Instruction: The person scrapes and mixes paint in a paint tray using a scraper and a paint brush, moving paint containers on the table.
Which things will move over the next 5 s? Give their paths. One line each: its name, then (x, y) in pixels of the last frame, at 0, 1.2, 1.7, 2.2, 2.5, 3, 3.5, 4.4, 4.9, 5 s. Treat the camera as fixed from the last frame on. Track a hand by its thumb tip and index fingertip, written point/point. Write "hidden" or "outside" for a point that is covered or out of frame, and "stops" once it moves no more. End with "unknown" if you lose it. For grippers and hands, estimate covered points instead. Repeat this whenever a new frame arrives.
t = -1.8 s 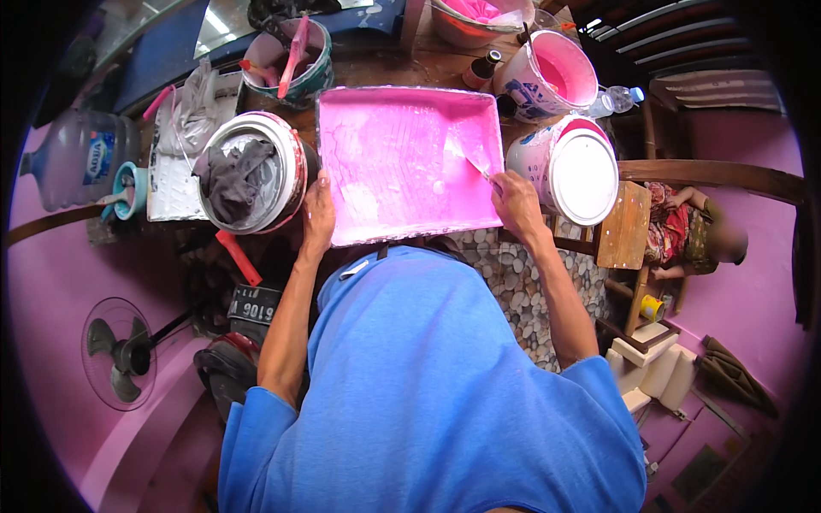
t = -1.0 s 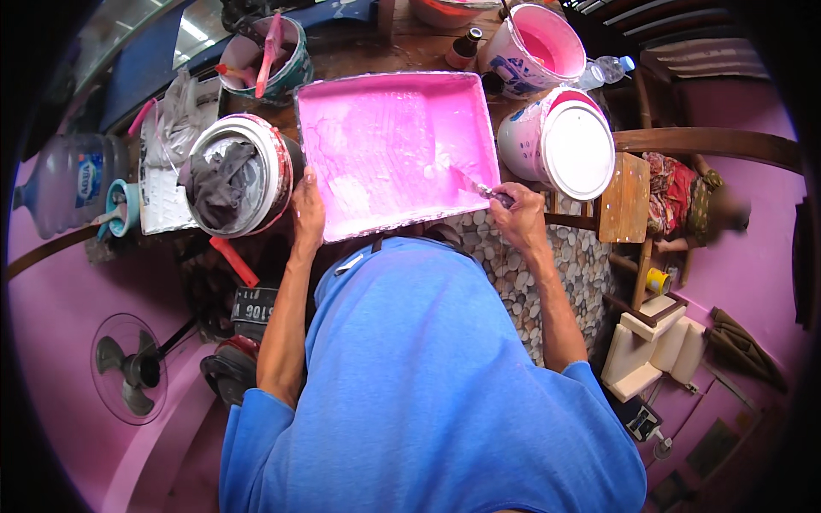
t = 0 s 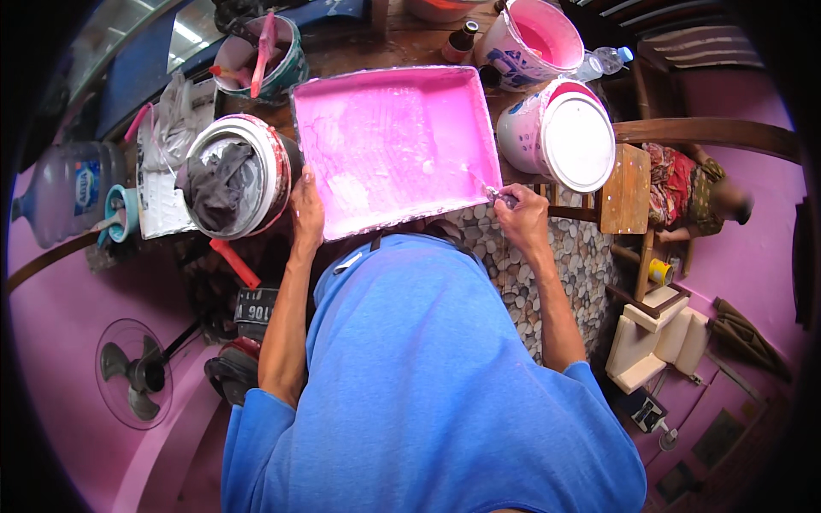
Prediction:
paint scraper: (486, 189) (488, 176) (484, 167) (490, 173) (490, 180) (493, 176) (483, 179) (473, 155) (475, 136) (467, 137)
left hand: (307, 169)/(317, 169) (306, 170)/(322, 181) (305, 170)/(321, 179) (309, 170)/(321, 189) (308, 170)/(323, 181) (304, 169)/(321, 181) (303, 167)/(319, 180) (303, 170)/(314, 188) stops
right hand: (501, 199)/(503, 190) (501, 186)/(503, 177) (499, 176)/(501, 167) (501, 181)/(504, 173) (504, 187)/(506, 179) (507, 187)/(510, 180) (502, 189)/(503, 185) (491, 164)/(493, 157) (483, 145)/(487, 138) (481, 145)/(484, 139)

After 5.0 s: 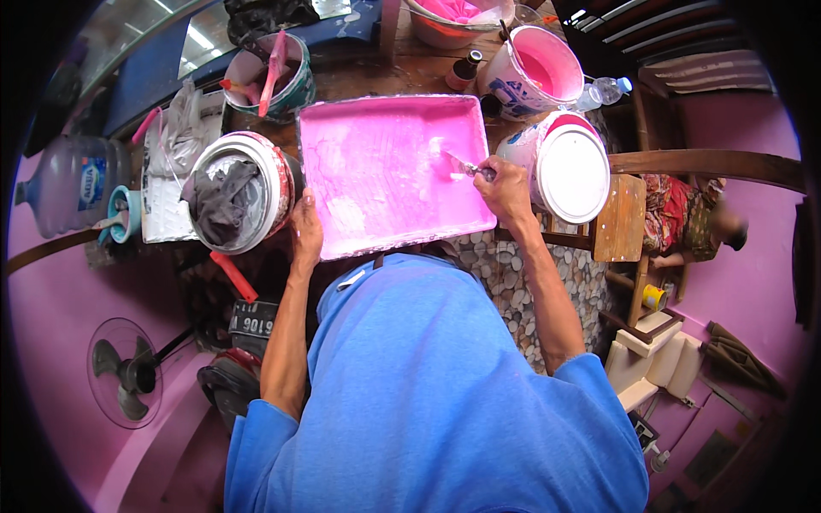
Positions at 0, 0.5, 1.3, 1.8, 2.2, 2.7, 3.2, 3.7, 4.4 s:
paint scraper: (466, 167) (473, 142) (449, 146) (430, 142) (470, 130) (456, 134) (461, 127) (458, 170) (481, 204)
right hand: (479, 176)/(482, 170) (482, 153)/(486, 147) (464, 155)/(465, 148) (445, 163)/(442, 153) (482, 142)/(482, 137) (469, 141)/(469, 133) (473, 137)/(473, 131) (476, 186)/(474, 179) (494, 220)/(496, 213)

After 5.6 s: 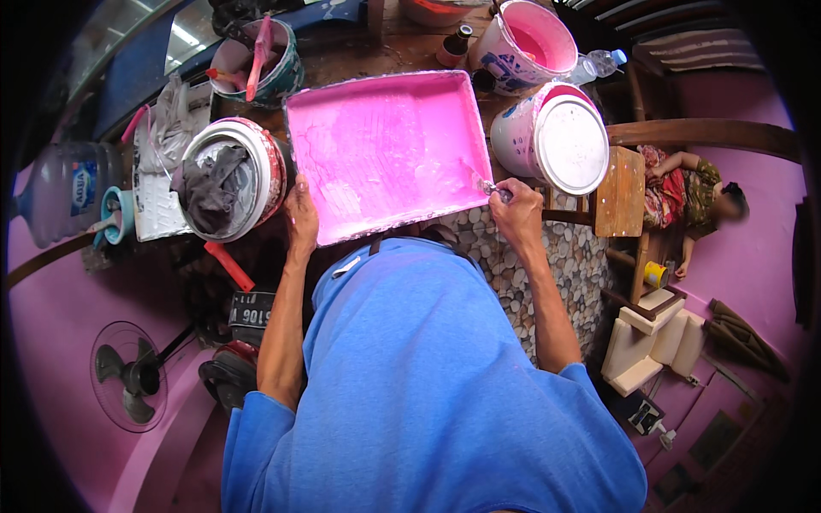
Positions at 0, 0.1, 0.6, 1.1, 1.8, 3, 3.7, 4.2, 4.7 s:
paint scraper: (479, 188) (479, 189) (475, 185) (480, 184) (486, 183) (479, 161) (467, 143) (464, 122) (461, 111)

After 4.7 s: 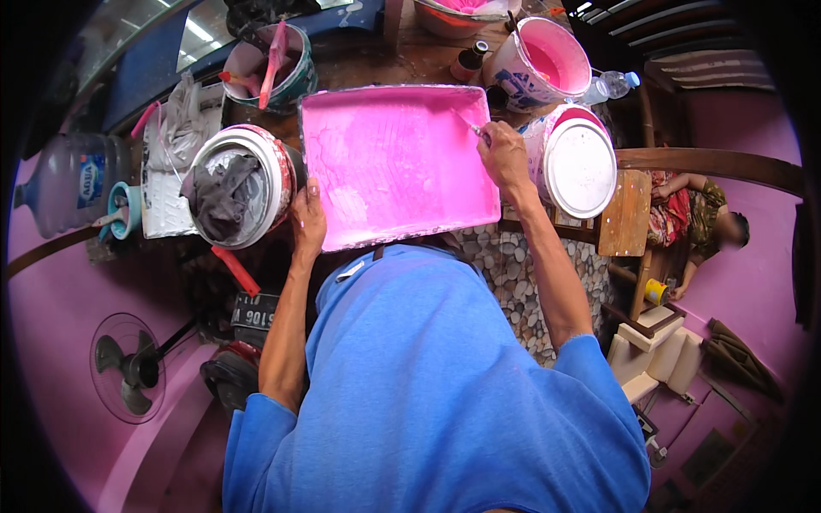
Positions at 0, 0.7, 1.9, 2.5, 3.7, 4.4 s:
paint scraper: (473, 128) (472, 116) (472, 180) (491, 199) (461, 212) (435, 218)
right hand: (481, 138)/(485, 131) (482, 127)/(482, 119) (485, 201)/(486, 194) (503, 211)/(505, 207) (474, 226)/(477, 220) (440, 263)/(439, 251)

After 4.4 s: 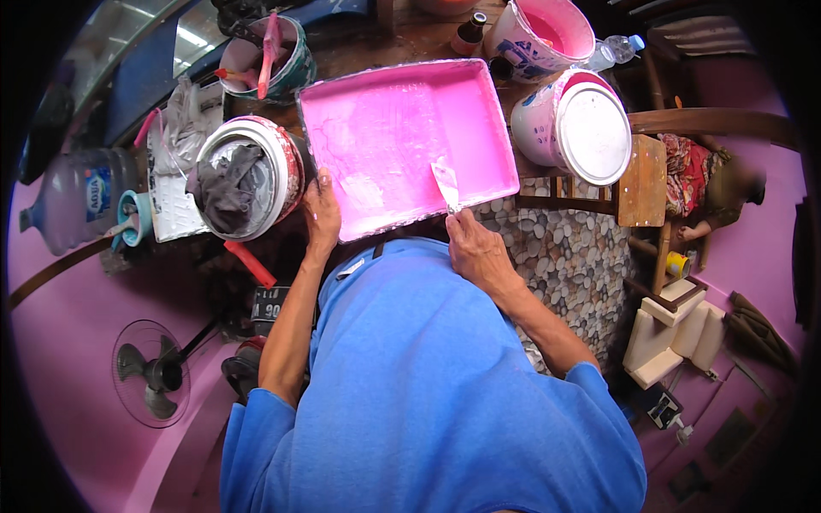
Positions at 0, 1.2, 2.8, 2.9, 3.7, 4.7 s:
paint scraper: (449, 192) (450, 185) (498, 170) stops
left hand: (326, 172)/(331, 191) (337, 172)/(337, 183) (321, 176)/(324, 170) stops
right hand: (458, 239)/(455, 227) (446, 224)/(447, 210) (514, 184)/(515, 178) (516, 182)/(516, 176) (515, 177)/(516, 172) (514, 173)/(517, 167)

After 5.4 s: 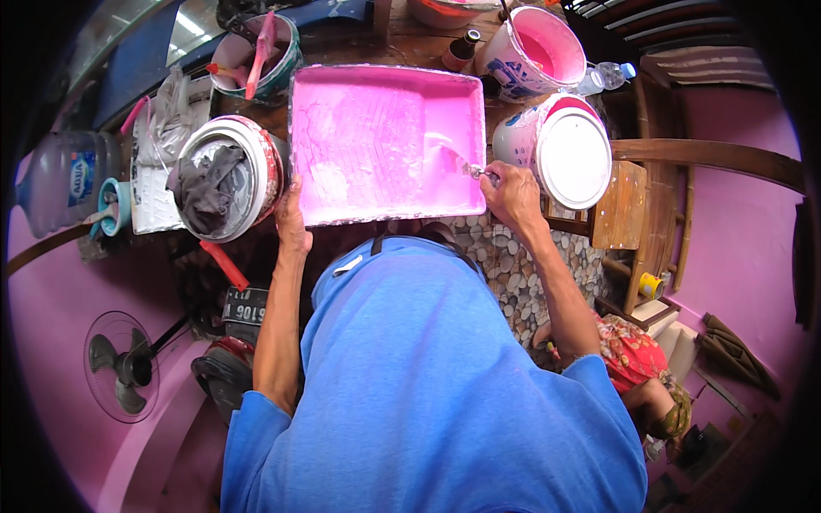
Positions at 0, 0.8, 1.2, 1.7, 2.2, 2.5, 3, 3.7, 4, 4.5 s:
paint scraper: (467, 167) (471, 183) (472, 177) (467, 160) (470, 136) (464, 134) (471, 125) (466, 119) (466, 109) (470, 102)
right hand: (486, 178)/(490, 175) (488, 185)/(491, 184) (488, 178)/(493, 176) (485, 163)/(491, 161) (486, 144)/(491, 141) (483, 139)/(489, 136) (481, 128)/(489, 128) (485, 124)/(487, 121) (483, 113)/(482, 109) (483, 107)/(484, 103)

